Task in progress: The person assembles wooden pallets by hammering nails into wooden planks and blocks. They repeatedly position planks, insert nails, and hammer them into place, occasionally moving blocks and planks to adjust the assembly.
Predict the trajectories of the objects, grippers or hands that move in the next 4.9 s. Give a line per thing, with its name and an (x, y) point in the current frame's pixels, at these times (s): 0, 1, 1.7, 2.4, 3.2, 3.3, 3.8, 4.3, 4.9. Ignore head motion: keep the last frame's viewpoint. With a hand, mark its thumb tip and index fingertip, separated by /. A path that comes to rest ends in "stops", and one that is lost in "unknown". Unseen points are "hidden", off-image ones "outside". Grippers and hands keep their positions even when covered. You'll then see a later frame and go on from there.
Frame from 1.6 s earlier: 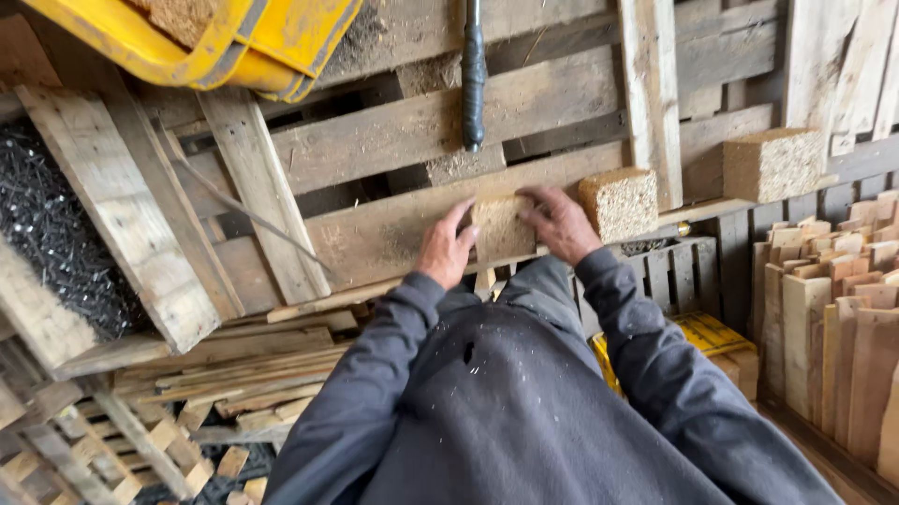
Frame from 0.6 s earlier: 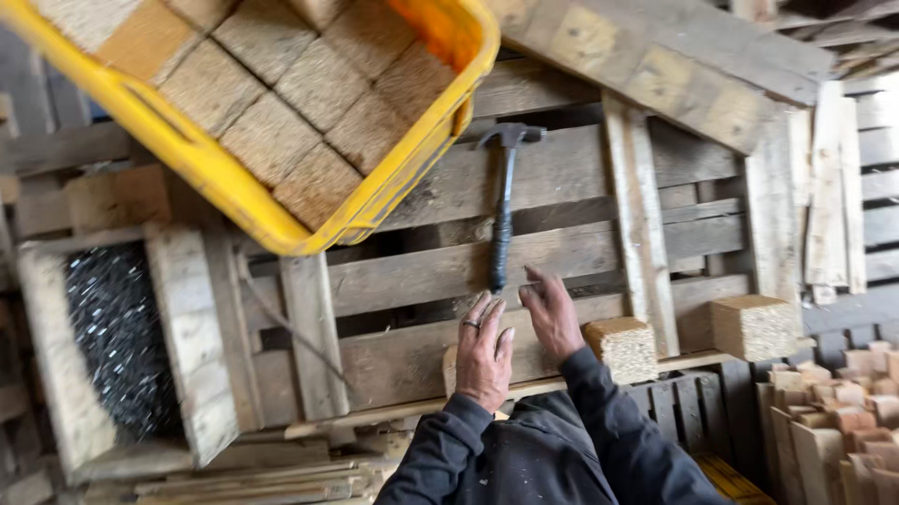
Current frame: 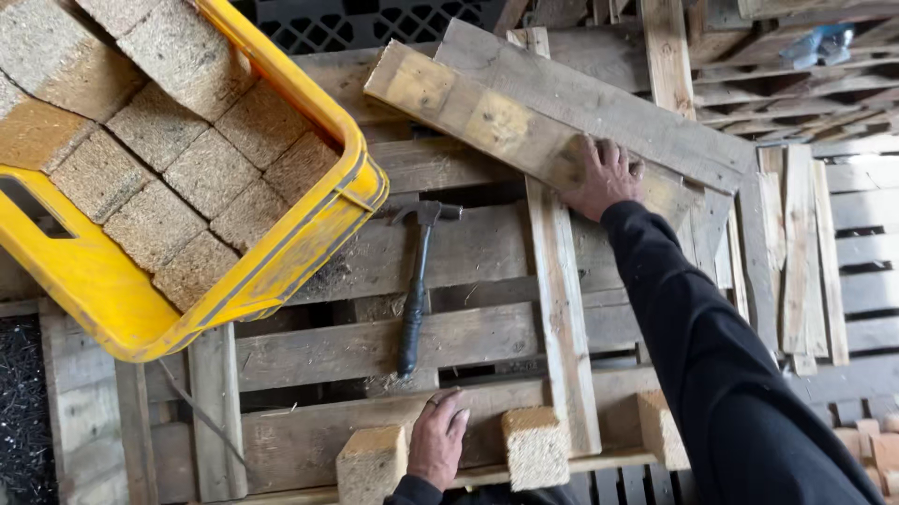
pale wooden plank: (527, 137) (578, 208) (533, 439) (548, 476) (568, 485) (570, 480) (482, 367) (416, 439) (548, 462)
left hand: (465, 412)/(461, 393) (536, 279)/(519, 268) outside/(485, 399) outside/(537, 425) (639, 498)/(630, 399) (622, 485)/(593, 402) (467, 341)/(468, 324) (251, 396)/(247, 348) (442, 495)/(454, 485)
right hand: (542, 192)/(579, 120) (589, 281)/(585, 247) (724, 415)/(715, 385) (709, 477)/(716, 451) (648, 481)/(708, 463) (654, 495)/(678, 471) outside outside (730, 442)/(727, 424)

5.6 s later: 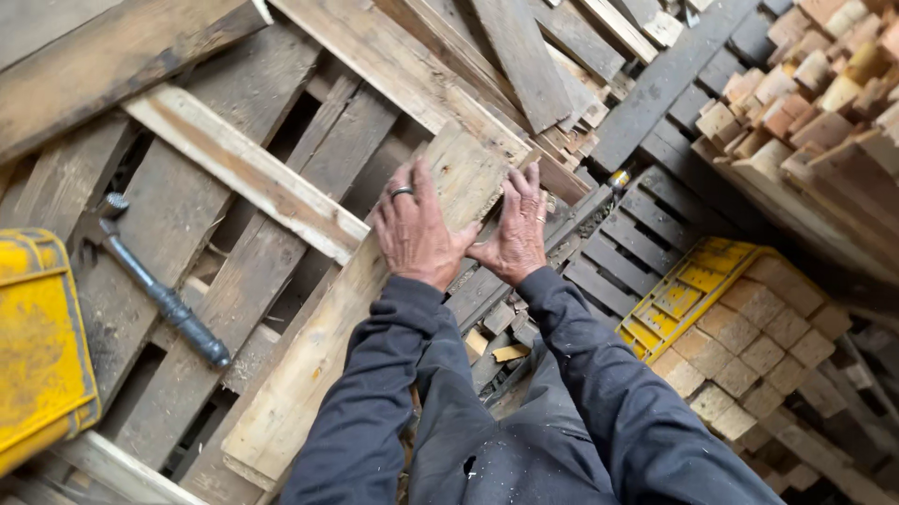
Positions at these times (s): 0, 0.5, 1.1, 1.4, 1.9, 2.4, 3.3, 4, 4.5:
pale wooden plank: (358, 297) (361, 307) (358, 311) (349, 325) (374, 282) (309, 301) hidden hidden hidden
left hand: (480, 231)/(414, 155) (476, 242)/(415, 175) (481, 239)/(417, 171) (486, 229)/(420, 160) (492, 224)/(425, 155) (312, 305)/(284, 283) outside outside outside
right hand: (447, 233)/(500, 158) (454, 241)/(496, 174) (457, 235)/(497, 173) (460, 224)/(498, 162) (461, 220)/(499, 150) (387, 269)/(376, 258) outside outside outside

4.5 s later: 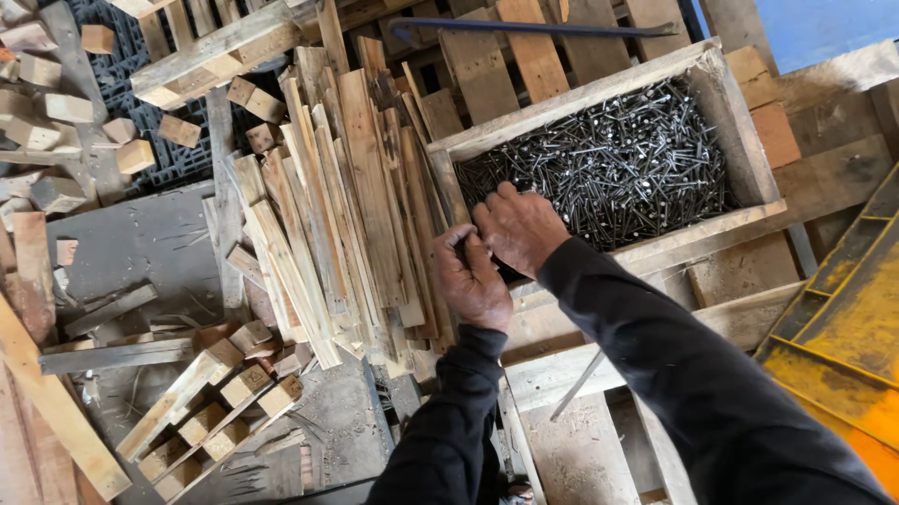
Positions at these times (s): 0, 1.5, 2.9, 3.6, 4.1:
handful of nails: hidden (509, 214) (506, 240) (559, 233) (514, 255)
left hand: (471, 237)/(470, 229) (498, 195)/(512, 172) (504, 179)/(519, 181) (530, 199)/(559, 211) (497, 207)/(519, 217)
right hand: (489, 228)/(496, 222) (546, 228)/(545, 218) (590, 218)/(593, 207) (586, 254)/(591, 244) (569, 220)/(573, 218)

